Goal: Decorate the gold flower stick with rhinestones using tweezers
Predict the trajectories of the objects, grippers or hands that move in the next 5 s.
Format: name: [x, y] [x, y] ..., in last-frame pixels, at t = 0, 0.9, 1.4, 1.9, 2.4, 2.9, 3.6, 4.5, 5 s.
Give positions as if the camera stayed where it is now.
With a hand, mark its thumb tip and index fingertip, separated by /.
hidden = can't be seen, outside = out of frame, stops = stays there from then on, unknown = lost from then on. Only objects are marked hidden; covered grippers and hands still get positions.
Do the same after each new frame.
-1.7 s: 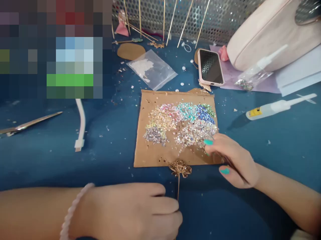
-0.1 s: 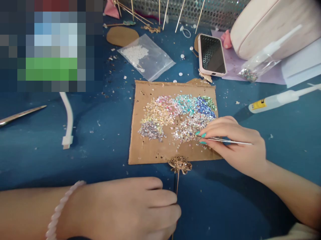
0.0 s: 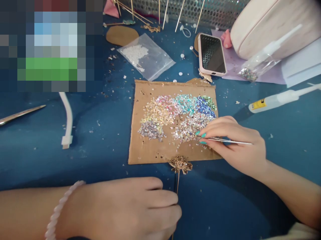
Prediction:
metal tweezers: [223, 141] [218, 136] [219, 136] [217, 135] [218, 137] [218, 138] [216, 136] [216, 138] [218, 151]
left hand: [171, 228]/[174, 222] [168, 228]/[166, 226] [168, 229]/[161, 230] [169, 225]/[164, 228] [169, 230]/[162, 229] [168, 228]/[161, 229] [168, 226]/[162, 229] stops
right hand: [202, 138]/[204, 140] [198, 134]/[199, 136] [199, 135]/[199, 138] [197, 134]/[199, 137] [198, 135]/[198, 139] [197, 136]/[198, 139] [197, 135]/[197, 138] [196, 136]/[196, 139] [199, 151]/[200, 154]

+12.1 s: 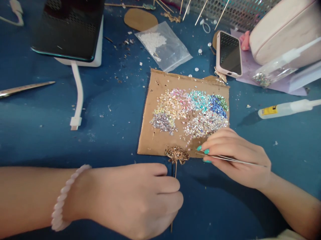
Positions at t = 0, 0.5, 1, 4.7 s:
metal tweezers: [231, 159] [229, 157] [229, 165] [240, 151]
left hand: [174, 211]/[159, 210] [173, 214]/[159, 212] [171, 209]/[161, 209] [175, 208]/[165, 205]
right hand: [205, 157]/[207, 157] [204, 156]/[206, 155] [204, 163]/[203, 163] [213, 148]/[217, 150]

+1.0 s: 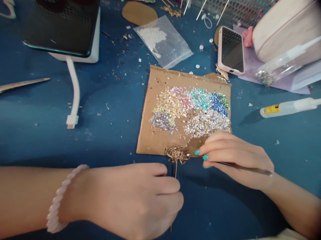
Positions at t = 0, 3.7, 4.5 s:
metal tweezers: [231, 165] [242, 151] [229, 167]
left hand: [171, 209]/[161, 209] [175, 208]/[165, 205] [164, 201]/[165, 184]
right hand: [205, 163]/[204, 163] [214, 147]/[219, 150] [215, 162]/[213, 164]

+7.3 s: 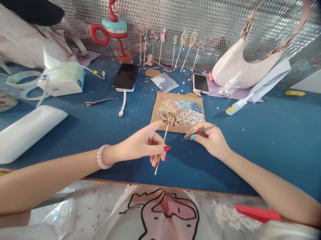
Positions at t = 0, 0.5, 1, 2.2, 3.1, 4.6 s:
gold flower stick: [168, 127] [167, 136] [168, 143] stops
metal tweezers: [200, 132] [205, 135] [198, 142] [190, 142] [208, 144] [200, 158]
left hand: [171, 148]/[170, 129] [171, 146]/[168, 139] [167, 155]/[166, 150] [167, 156]/[167, 148] [167, 157]/[164, 148] [167, 156]/[163, 149]
right hand: [190, 137]/[193, 136] [194, 139]/[194, 139] [193, 140]/[189, 140] [194, 143]/[187, 144] [198, 143]/[196, 141] [192, 152]/[195, 155]

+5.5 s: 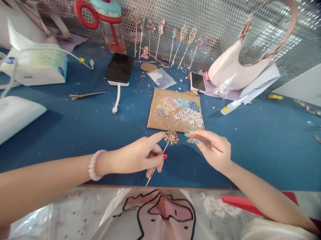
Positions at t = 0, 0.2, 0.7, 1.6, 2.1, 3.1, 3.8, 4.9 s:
gold flower stick: [168, 144] [168, 144] [169, 147] [169, 148] [169, 148] [166, 137] [155, 122] [152, 132]
metal tweezers: [204, 141] [203, 140] [205, 154] [199, 161] [199, 161] [210, 132] [217, 121] [221, 138]
cardboard tray of rhinestones: [176, 111] [176, 111] [176, 111] [176, 111] [176, 111] [176, 111] [178, 113] [177, 127]
left hand: [169, 156]/[164, 151] [169, 156]/[164, 151] [168, 161]/[167, 152] [166, 161]/[168, 153] [168, 160]/[166, 153] [167, 148]/[163, 141] [156, 128]/[162, 118] [155, 137]/[151, 134]
right hand: [194, 142]/[190, 135] [193, 142]/[189, 132] [192, 152]/[190, 151] [190, 156]/[186, 158] [189, 156]/[185, 157] [197, 131]/[196, 127] [204, 119]/[204, 116] [207, 142]/[204, 142]

